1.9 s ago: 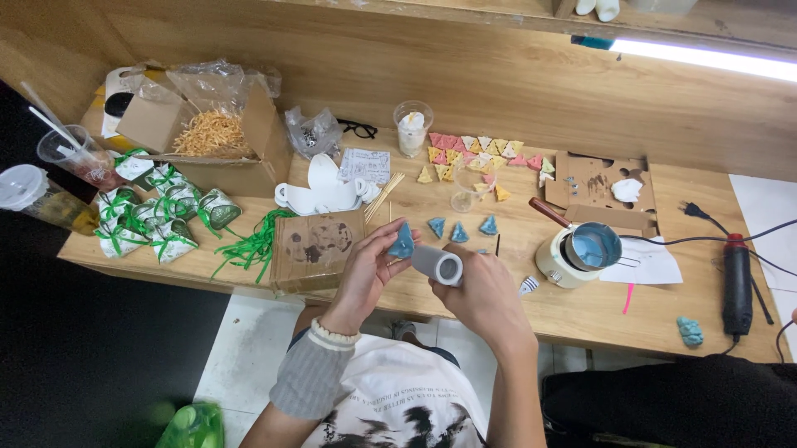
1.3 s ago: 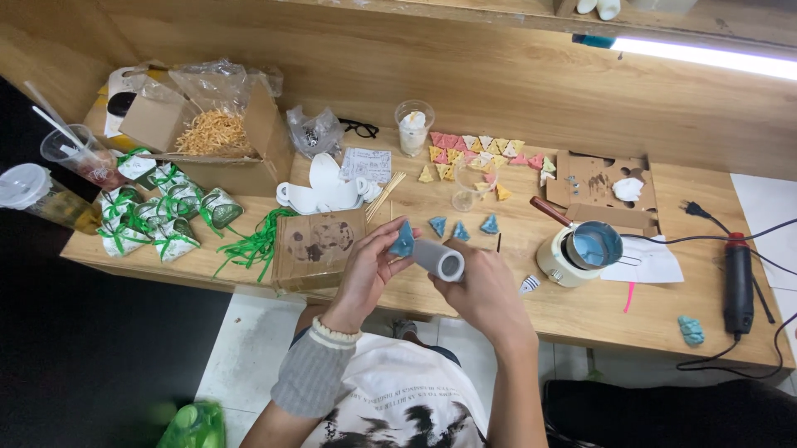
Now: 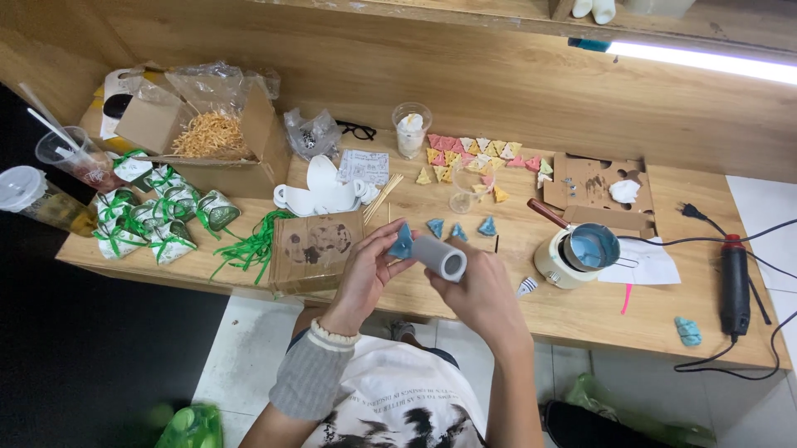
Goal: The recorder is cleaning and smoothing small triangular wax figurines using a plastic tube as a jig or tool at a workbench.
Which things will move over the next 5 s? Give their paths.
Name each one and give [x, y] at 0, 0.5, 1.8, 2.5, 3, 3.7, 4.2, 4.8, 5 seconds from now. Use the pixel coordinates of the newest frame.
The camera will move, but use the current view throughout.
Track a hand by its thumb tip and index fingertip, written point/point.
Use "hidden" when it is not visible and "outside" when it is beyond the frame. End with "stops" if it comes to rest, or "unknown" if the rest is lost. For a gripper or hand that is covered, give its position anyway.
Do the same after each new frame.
gray plastic tube tool: [440, 258] [438, 277] [441, 266] [440, 261] [439, 268] [452, 260] [427, 273] [425, 275] [434, 271]
blue triangular wax figurine: [401, 244] [393, 228] [401, 233] [399, 231] [398, 233] [401, 233] [402, 234] [397, 232] [395, 227]
left hand: [388, 236]/[404, 220] [367, 222]/[390, 201] [371, 223]/[402, 209] [366, 222]/[397, 208] [367, 223]/[398, 208] [370, 223]/[400, 209] [372, 222]/[403, 210] [369, 224]/[392, 206] [392, 243]/[387, 205]
right hand: [430, 275]/[441, 256] [419, 288]/[429, 248] [425, 276]/[436, 234] [420, 279]/[429, 239] [421, 280]/[432, 239] [435, 275]/[445, 234] [416, 293]/[419, 249] [417, 295]/[421, 250] [423, 287]/[431, 242]

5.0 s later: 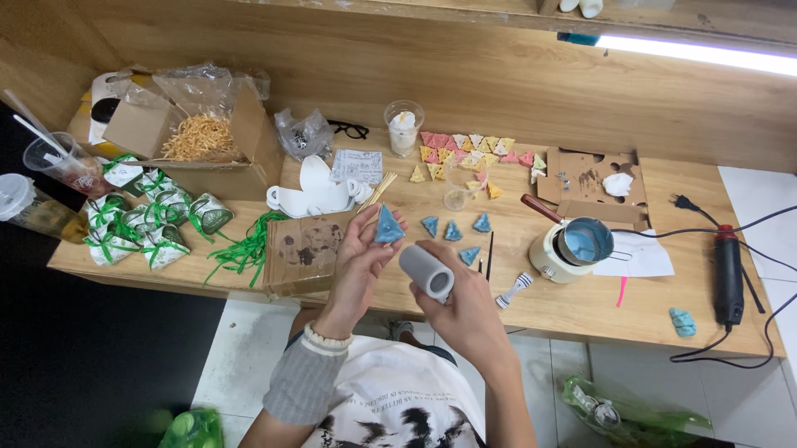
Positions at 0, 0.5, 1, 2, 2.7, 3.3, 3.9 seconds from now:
gray plastic tube tool: [426, 271] [445, 270] [449, 266] [429, 276] [436, 271] [431, 274] [436, 260]
blue triangular wax figurine: [387, 228] [404, 233] [402, 232] [400, 231] [393, 228] stops
left hand: [385, 244]/[379, 205] [400, 247]/[403, 217] [392, 244]/[397, 216] [387, 237]/[396, 218] [371, 229]/[393, 221] stops
right hand: [416, 288]/[423, 243] [429, 285]/[434, 243] [432, 279]/[439, 237] [416, 296]/[416, 249] [421, 281]/[425, 236] [415, 289]/[417, 242] [417, 284]/[422, 235]

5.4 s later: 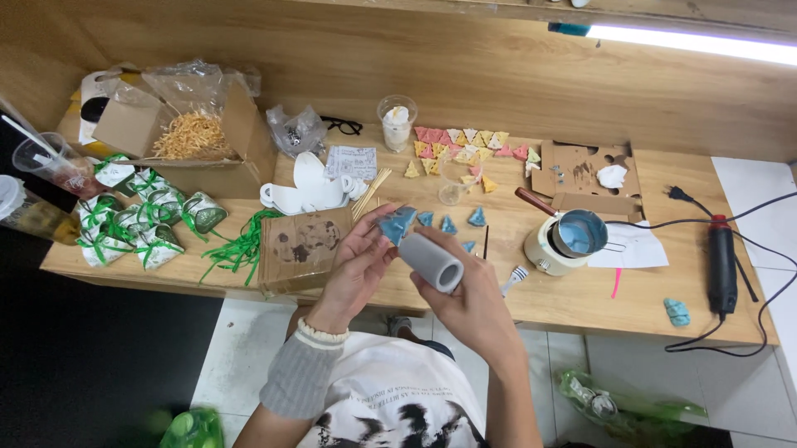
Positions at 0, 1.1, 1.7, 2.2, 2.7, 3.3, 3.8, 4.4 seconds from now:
gray plastic tube tool: [431, 261] [452, 247] [445, 250] [428, 266] [444, 250] [439, 254] [430, 266] [438, 253]
right hand: [418, 278]/[423, 232] [427, 265]/[435, 224] [423, 267]/[433, 225] [414, 280]/[419, 235] [423, 271]/[428, 226] [420, 276]/[424, 230] [415, 282]/[417, 239] [420, 274]/[424, 229]

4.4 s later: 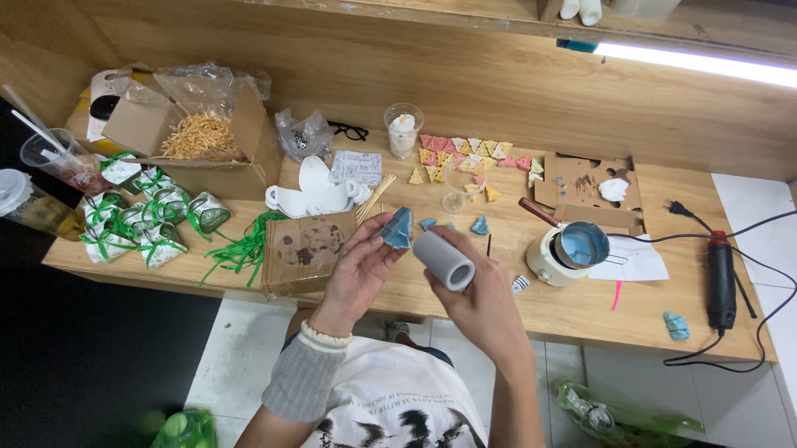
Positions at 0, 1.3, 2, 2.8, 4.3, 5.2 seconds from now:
gray plastic tube tool: [443, 260] [446, 266] [430, 274] [477, 280] [471, 253] [467, 259]
blue triangular wax figurine: [398, 230] [404, 233] [401, 232] [416, 251] hidden hidden
blue triangular wax figurine: [427, 224] [427, 224] [427, 224] [427, 224] [425, 240] [429, 242]
left hand: [377, 239]/[389, 216] [382, 237]/[397, 217] [380, 237]/[393, 216] [413, 249]/[411, 250] [425, 261]/[430, 215] [430, 262]/[436, 219]
right hand: [425, 280]/[430, 235] [431, 278]/[435, 232] [419, 290]/[419, 244] [464, 289]/[469, 265] [453, 273]/[457, 233] [459, 274]/[463, 233]

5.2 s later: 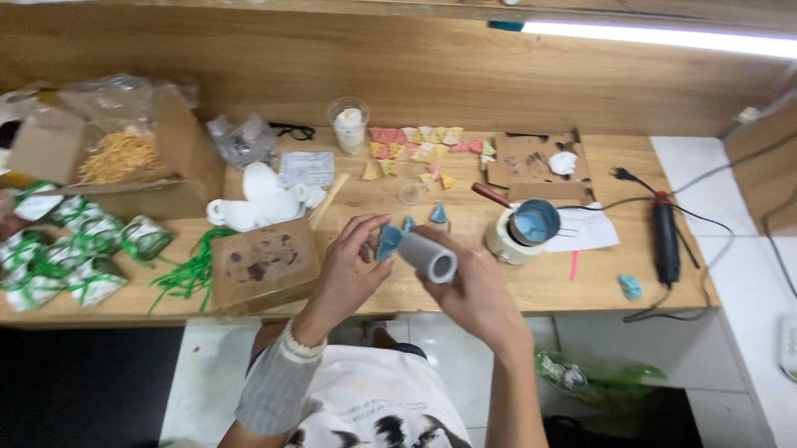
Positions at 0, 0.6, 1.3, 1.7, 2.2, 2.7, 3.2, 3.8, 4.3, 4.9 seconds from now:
gray plastic tube tool: [427, 256] [433, 240] [390, 234] [395, 238] [404, 235] [398, 255] [401, 268] [407, 241] [408, 245] [400, 254]
blue triangular wax figurine: [389, 240] [411, 216] [373, 210] [363, 226] [364, 229] [365, 236] [359, 233] [365, 233] [369, 233] [371, 230]
left hand: [391, 262]/[391, 217] [412, 242]/[420, 198] [382, 238]/[375, 193] [369, 244]/[358, 199] [368, 250]/[359, 204] [371, 252]/[359, 209] [343, 228]/[372, 215] [335, 222]/[364, 210] [342, 223]/[369, 212] [344, 223]/[372, 211]
right hand: [421, 273]/[419, 230] [426, 262]/[430, 211] [389, 257]/[385, 210] [384, 257]/[384, 216] [387, 260]/[388, 217] [389, 273]/[386, 231] [386, 283]/[383, 238] [387, 262]/[392, 222] [392, 267]/[397, 226] [386, 272]/[389, 231]

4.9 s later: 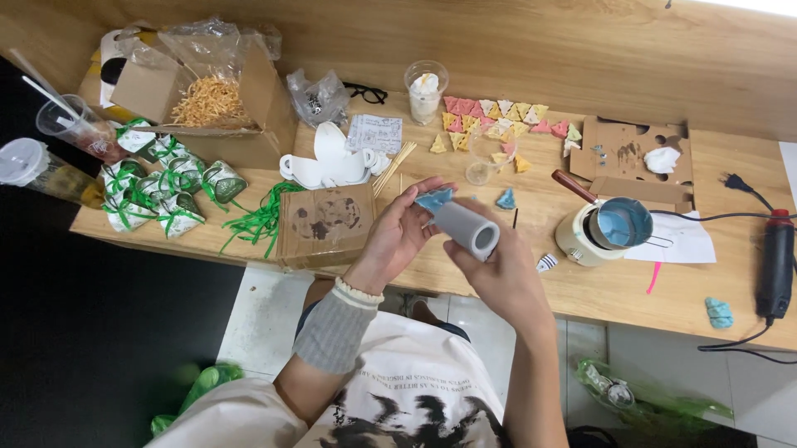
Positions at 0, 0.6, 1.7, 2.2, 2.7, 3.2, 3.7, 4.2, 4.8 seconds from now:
gray plastic tube tool: [466, 229] [489, 225] [512, 224] [518, 237] [526, 250] [506, 233] [493, 240] stops
blue triangular wax figurine: hidden hidden hidden [416, 209] [416, 209] [416, 209] [432, 202] hidden hidden
blue triangular wax figurine: [435, 200] [458, 193] [458, 205] hidden hidden hidden [446, 204] [452, 204] [451, 208]
blue triangular wax figurine: [472, 201] [472, 201] [472, 201] [463, 213] [461, 211] [459, 209] stops
blue triangular wax figurine: [506, 199] [506, 199] [506, 199] [506, 199] [487, 206] [468, 213] stops
left hand: [410, 188]/[440, 181] [441, 181]/[461, 178] [465, 213]/[471, 189] [455, 229]/[468, 208] [494, 243]/[517, 192] [461, 243]/[468, 201] [422, 220]/[427, 191] [444, 212]/[460, 187] [445, 248]/[473, 202]
right hand: [448, 246]/[458, 204] [472, 241]/[482, 204] [500, 232]/[510, 215] [504, 244]/[512, 227] [512, 255]/[521, 239] [491, 241]/[502, 224] [480, 247]/[491, 230] stops

